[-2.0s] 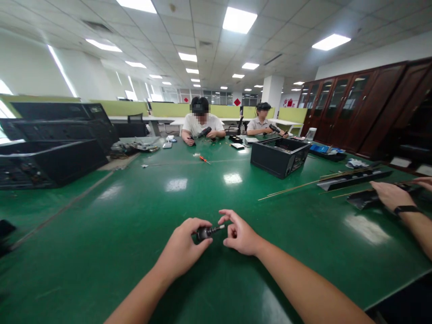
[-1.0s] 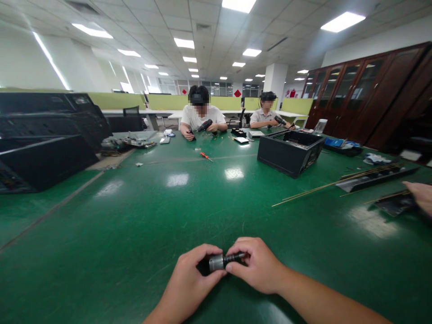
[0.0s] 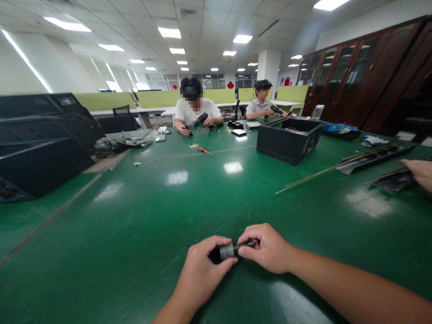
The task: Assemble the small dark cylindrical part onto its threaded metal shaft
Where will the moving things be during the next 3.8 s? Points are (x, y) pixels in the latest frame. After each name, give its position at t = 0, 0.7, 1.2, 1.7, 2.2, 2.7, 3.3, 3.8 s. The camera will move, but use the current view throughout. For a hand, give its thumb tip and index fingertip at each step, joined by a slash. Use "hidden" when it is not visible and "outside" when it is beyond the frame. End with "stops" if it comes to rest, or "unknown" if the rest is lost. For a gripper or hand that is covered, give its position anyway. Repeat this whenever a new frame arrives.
small gray cylindrical motor with dark threaded shaft: (231, 250) (230, 249) (233, 251) (232, 250) (231, 253) (229, 253) (225, 254) (223, 253)
left hand: (232, 260)/(232, 246) (231, 256)/(231, 244) (234, 259)/(233, 247) (232, 258)/(231, 247) (231, 260)/(231, 248) (228, 262)/(228, 248) (225, 260)/(229, 244) (221, 260)/(227, 247)

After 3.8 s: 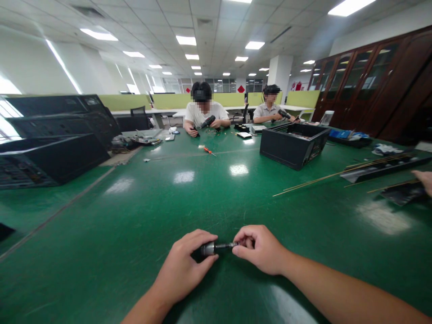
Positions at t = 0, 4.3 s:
small gray cylindrical motor with dark threaded shaft: (215, 248) (185, 257)
left hand: (212, 254)/(219, 242) (190, 263)/(185, 247)
right hand: (233, 251)/(234, 249) (232, 261)/(227, 241)

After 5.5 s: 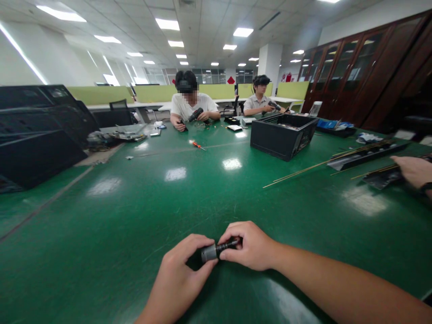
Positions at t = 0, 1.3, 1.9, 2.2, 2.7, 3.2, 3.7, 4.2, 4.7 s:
small gray cylindrical motor with dark threaded shaft: (215, 250) (213, 250) (212, 250) (212, 250) (211, 251) (211, 250) (209, 249) (207, 248) (205, 247)
left hand: (211, 256)/(214, 247) (209, 256)/(212, 246) (209, 256)/(211, 246) (207, 256)/(210, 246) (208, 255)/(210, 245) (207, 255)/(209, 245) (206, 254)/(207, 244) (203, 254)/(204, 244) (201, 255)/(202, 243)
right hand: (220, 258)/(218, 249) (222, 255)/(219, 249) (222, 255)/(220, 249) (222, 254)/(220, 248) (222, 254)/(220, 248) (222, 253)/(220, 248) (220, 253)/(222, 246) (222, 248)/(223, 244) (223, 247)/(223, 242)

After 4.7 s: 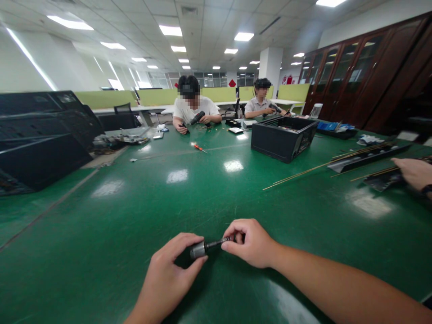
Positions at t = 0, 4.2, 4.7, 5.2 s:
right hand: (223, 248)/(224, 243) (225, 287)/(209, 280) (225, 287)/(210, 281) (218, 262)/(212, 247)

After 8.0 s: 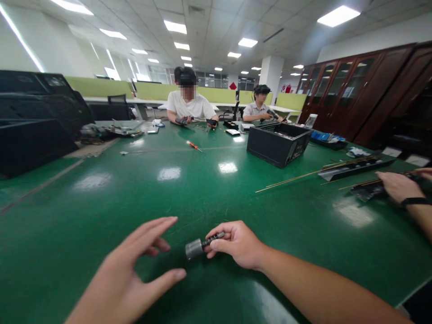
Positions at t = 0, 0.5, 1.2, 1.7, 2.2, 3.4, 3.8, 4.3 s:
small gray cylindrical motor with dark threaded shaft: (201, 247) (195, 249) (194, 251) (193, 250) (193, 251) (191, 249) stops
left hand: (184, 270)/(178, 228) (194, 258)/(192, 244) (189, 260)/(190, 246) (188, 259)/(189, 245) (188, 260)/(190, 246) (186, 259)/(187, 244) stops

